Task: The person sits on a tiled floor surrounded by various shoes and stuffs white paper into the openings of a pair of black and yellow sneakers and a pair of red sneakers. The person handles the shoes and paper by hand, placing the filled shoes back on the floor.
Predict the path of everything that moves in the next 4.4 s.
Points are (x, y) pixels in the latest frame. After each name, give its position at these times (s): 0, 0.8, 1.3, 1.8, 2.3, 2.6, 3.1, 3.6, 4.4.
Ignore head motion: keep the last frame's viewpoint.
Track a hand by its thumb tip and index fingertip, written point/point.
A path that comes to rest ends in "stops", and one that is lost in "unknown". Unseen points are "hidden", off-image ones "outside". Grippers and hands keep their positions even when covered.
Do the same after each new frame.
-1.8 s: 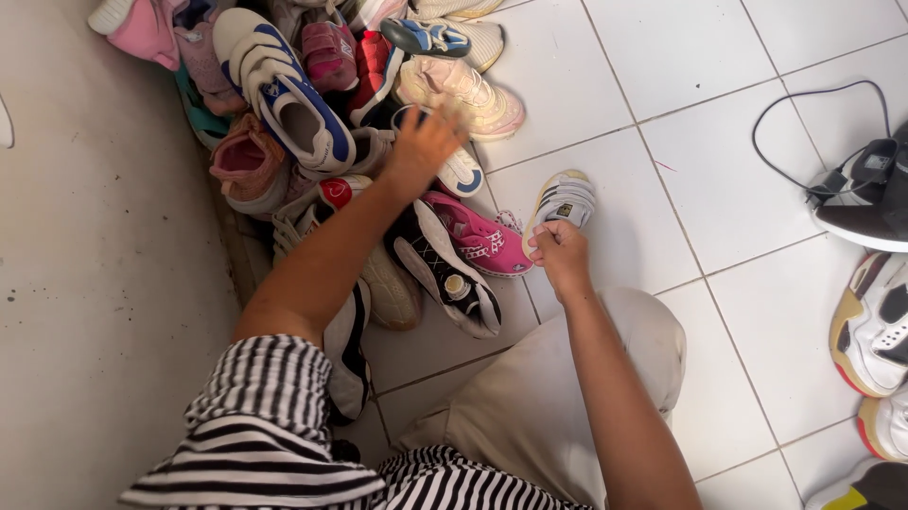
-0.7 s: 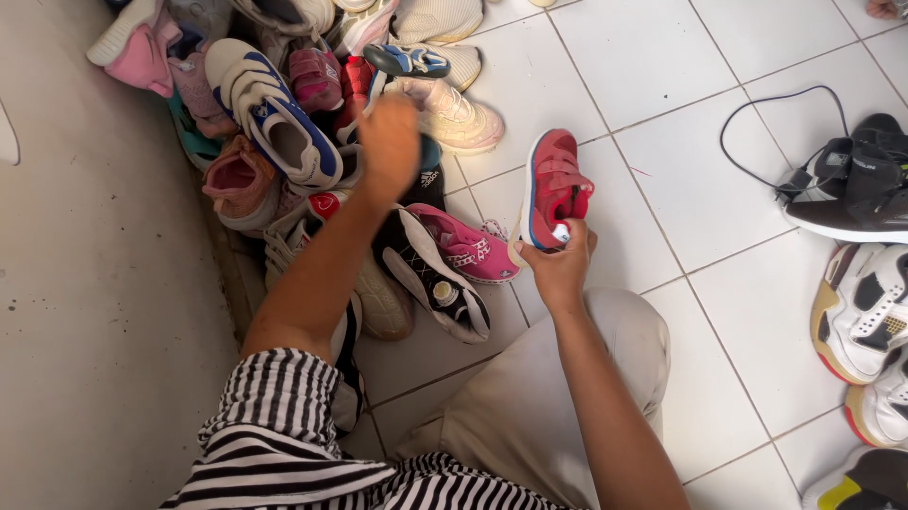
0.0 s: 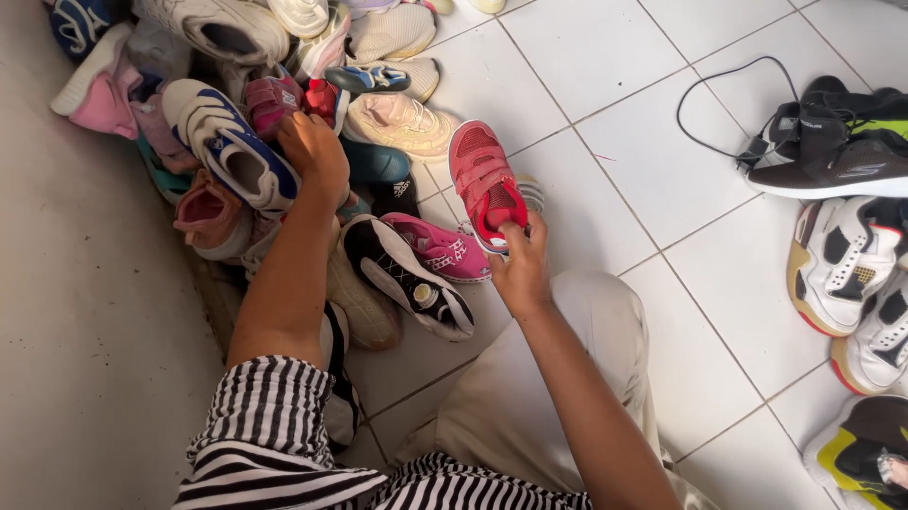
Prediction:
red velcro sneaker: (487, 184) (630, 222) (752, 462) (698, 407) (701, 413) (692, 398) (723, 407) (792, 421) (792, 421)
red velcro sneaker: (325, 105) (562, 133) (857, 437) (814, 432) (772, 436) (795, 440) (760, 438) (773, 440) (776, 452)
left hand: (316, 123)/(316, 128) (513, 183)/(497, 153) (762, 357)/(812, 371) (757, 372)/(782, 383) (776, 393)/(780, 390) (714, 372)/(721, 354) (693, 406)/(708, 367) (723, 451)/(758, 437) (735, 454)/(729, 443)
right hand: (488, 254)/(499, 233) (584, 297)/(639, 281) (731, 485)/(767, 472) (688, 457)/(702, 430) (734, 460)/(751, 453) (766, 476)/(786, 472) (736, 459)/(755, 460) (750, 459)/(744, 459) (768, 456)/(747, 453)

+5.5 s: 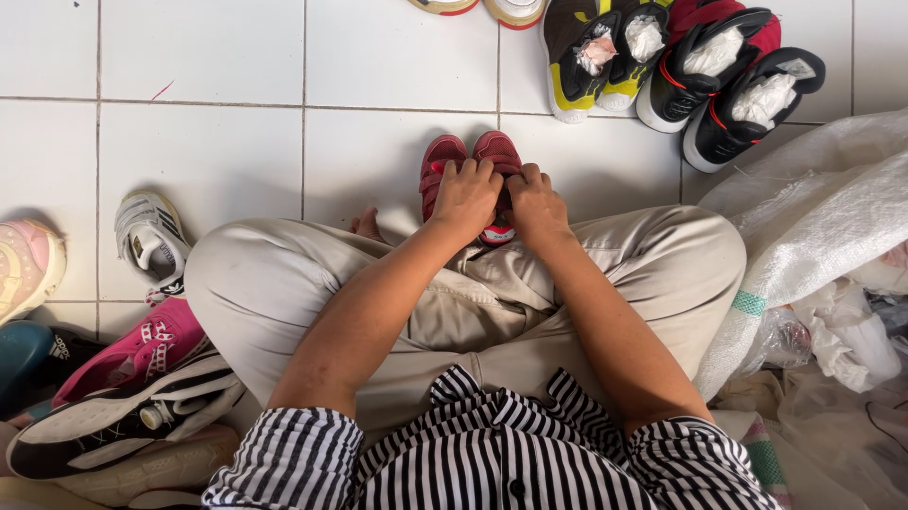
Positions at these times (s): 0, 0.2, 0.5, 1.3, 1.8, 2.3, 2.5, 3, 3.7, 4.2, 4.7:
red velcro sneaker: (440, 173) (440, 173) (440, 173) (443, 200) (445, 199) (439, 205) (441, 200) (440, 200) (451, 198) (459, 186) (461, 190)
red velcro sneaker: (497, 184) (499, 182) (499, 186) (502, 189) (502, 189) (502, 189) (502, 189) (502, 189) (514, 173) (515, 178) (518, 185)
left hand: (491, 202)/(491, 185) (494, 186)/(490, 181) (483, 170)/(478, 163) (443, 212)/(430, 201) (448, 202)/(435, 212) (456, 161)/(462, 172) (445, 197)/(451, 185) (442, 208)/(444, 197) (450, 193)/(443, 177) (455, 179)/(451, 168) (454, 179)/(456, 152)
right hand: (510, 214)/(512, 187) (515, 212)/(518, 181) (524, 198)/(529, 179) (458, 230)/(461, 199) (462, 215)/(461, 212) (451, 213)/(444, 203) (452, 230)/(465, 182) (461, 230)/(470, 185) (507, 200)/(510, 198) (494, 220)/(502, 178) (653, 235)/(658, 218)

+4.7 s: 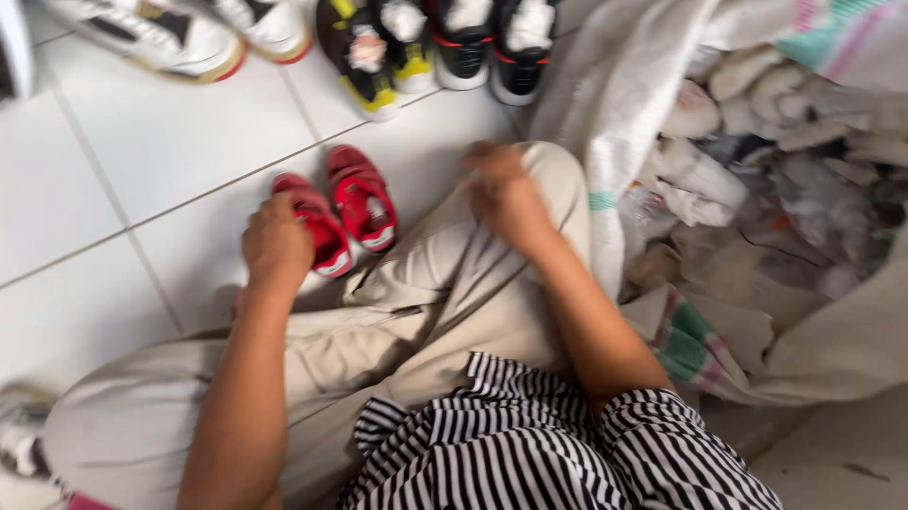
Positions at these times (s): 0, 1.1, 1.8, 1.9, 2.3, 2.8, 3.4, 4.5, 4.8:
red velcro sneaker: (315, 227) (291, 211) stops
cream crumpled paper wad: (691, 111) (746, 103) (372, 210) (364, 208) (358, 211) (364, 212) (359, 202) stops
left hand: (298, 221)/(286, 197) (349, 221)/(359, 179) (346, 188)/(335, 186) (346, 187)/(335, 186) (345, 188)/(336, 187) (346, 190)/(338, 188) (348, 192)/(337, 186) (337, 194)/(327, 177) (339, 197)/(330, 176)
right hand: (477, 184)/(471, 168) (750, 120)/(743, 128) (387, 192)/(397, 197) (380, 200)/(387, 200) (363, 194)/(372, 187) (388, 226)/(376, 200) (366, 220)/(371, 180) (378, 199)/(372, 201) (379, 229)/(379, 232)

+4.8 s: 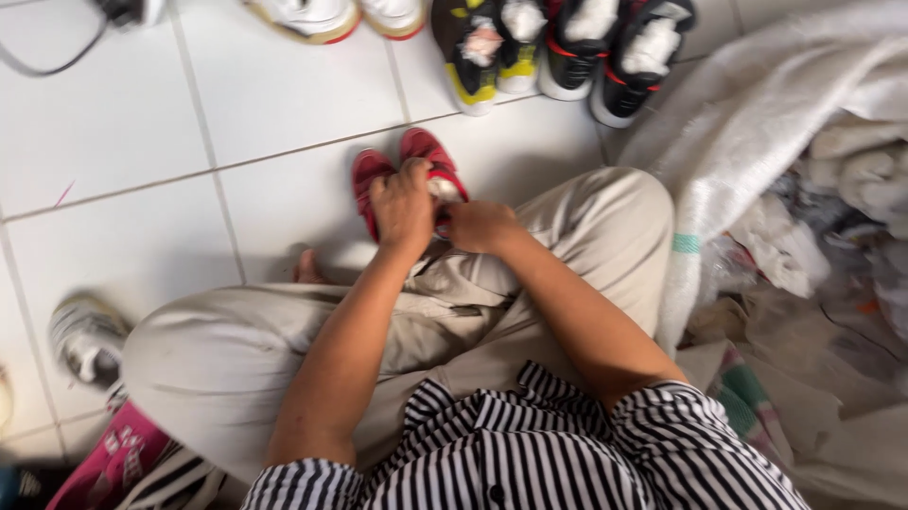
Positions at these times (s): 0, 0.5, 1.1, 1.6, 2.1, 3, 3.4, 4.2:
red velcro sneaker: (434, 176) (443, 181) (446, 181) (448, 180) (454, 183) stops
cream crumpled paper wad: hidden hidden hidden (760, 200) (721, 195) hidden hidden hidden
left hand: (428, 184)/(426, 162) (442, 207)/(427, 162) (462, 231)/(461, 205) (462, 226)/(465, 205) (460, 218)/(465, 210) stops
right hand: (456, 224)/(453, 226) (607, 190)/(602, 178) (735, 176)/(747, 168) (787, 208)/(795, 195) (741, 154)/(739, 154) (800, 197)/(810, 189) (702, 167)/(743, 159) (755, 184)/(754, 179)

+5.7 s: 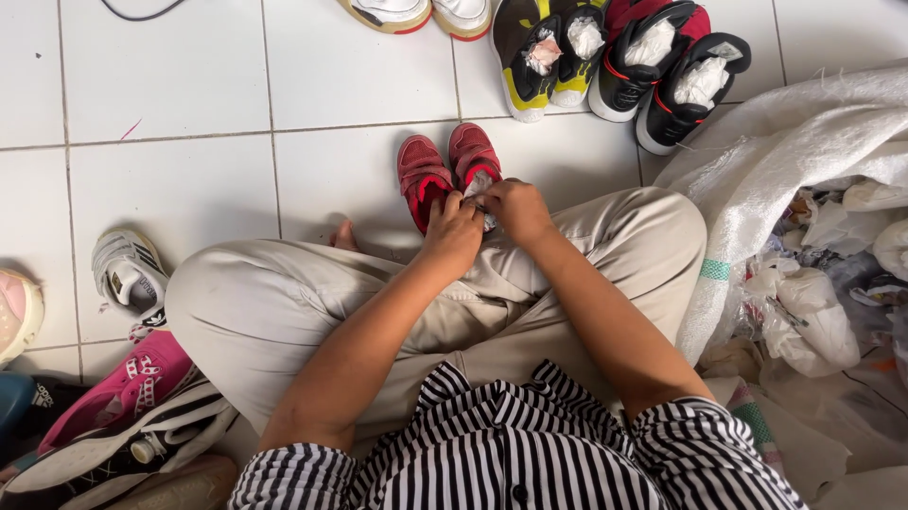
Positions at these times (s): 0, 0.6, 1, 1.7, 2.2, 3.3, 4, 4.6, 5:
red velcro sneaker: (423, 181) (423, 181) (423, 181) (423, 181) (423, 181) (423, 181) (438, 168) (430, 190) (430, 189)
large white paper bundle: (817, 317) (817, 317) (817, 317) (817, 317) (817, 317) (800, 293) (810, 351) stops
left hand: (466, 237)/(477, 218) (481, 211)/(474, 183) (475, 215)/(472, 203) (475, 200)/(477, 199) (473, 200)/(476, 205) (495, 211)/(503, 189) (485, 206)/(491, 197) (440, 195)/(437, 161) (439, 204)/(434, 166)
right hand: (483, 195)/(485, 197) (497, 197)/(494, 190) (494, 208)/(490, 205) (504, 219)/(492, 187) (502, 212)/(492, 201) (781, 297)/(838, 286) (749, 214)/(773, 199) (796, 245)/(807, 239) (747, 234)/(773, 235)

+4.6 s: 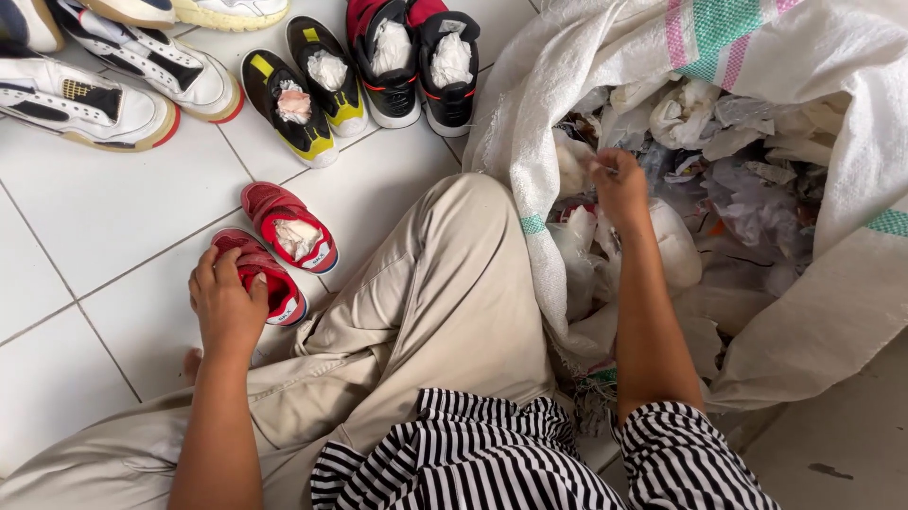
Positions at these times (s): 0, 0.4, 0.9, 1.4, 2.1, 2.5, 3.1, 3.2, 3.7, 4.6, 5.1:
cream crumpled paper wad: (570, 163) (570, 155) (528, 145) (275, 287) (288, 290) (285, 289) (272, 282) (270, 281) (275, 278) (275, 278) hidden
bluish-white crumpled paper: hidden hidden hidden (589, 188) (589, 188) (589, 188) (589, 188) (589, 188) (591, 180) (603, 147) (276, 282)
left hand: (259, 282)/(236, 254) (268, 289)/(242, 258) (255, 273)/(250, 251) (258, 270)/(263, 269) (252, 268)/(250, 271) (255, 275)/(253, 276) (261, 287)/(252, 266) (266, 286)/(247, 263) (276, 288)/(250, 249) (272, 280)/(247, 250) (256, 275)/(252, 261)
right hand: (589, 166)/(599, 155) (557, 172)/(578, 161) (534, 190)/(538, 172) (280, 292)/(279, 287) (298, 302)/(284, 281) (301, 282)/(274, 249) (290, 278)/(290, 272) (294, 284)/(294, 274) (581, 185)/(596, 166) (588, 161)/(606, 140) (273, 297)/(267, 268)

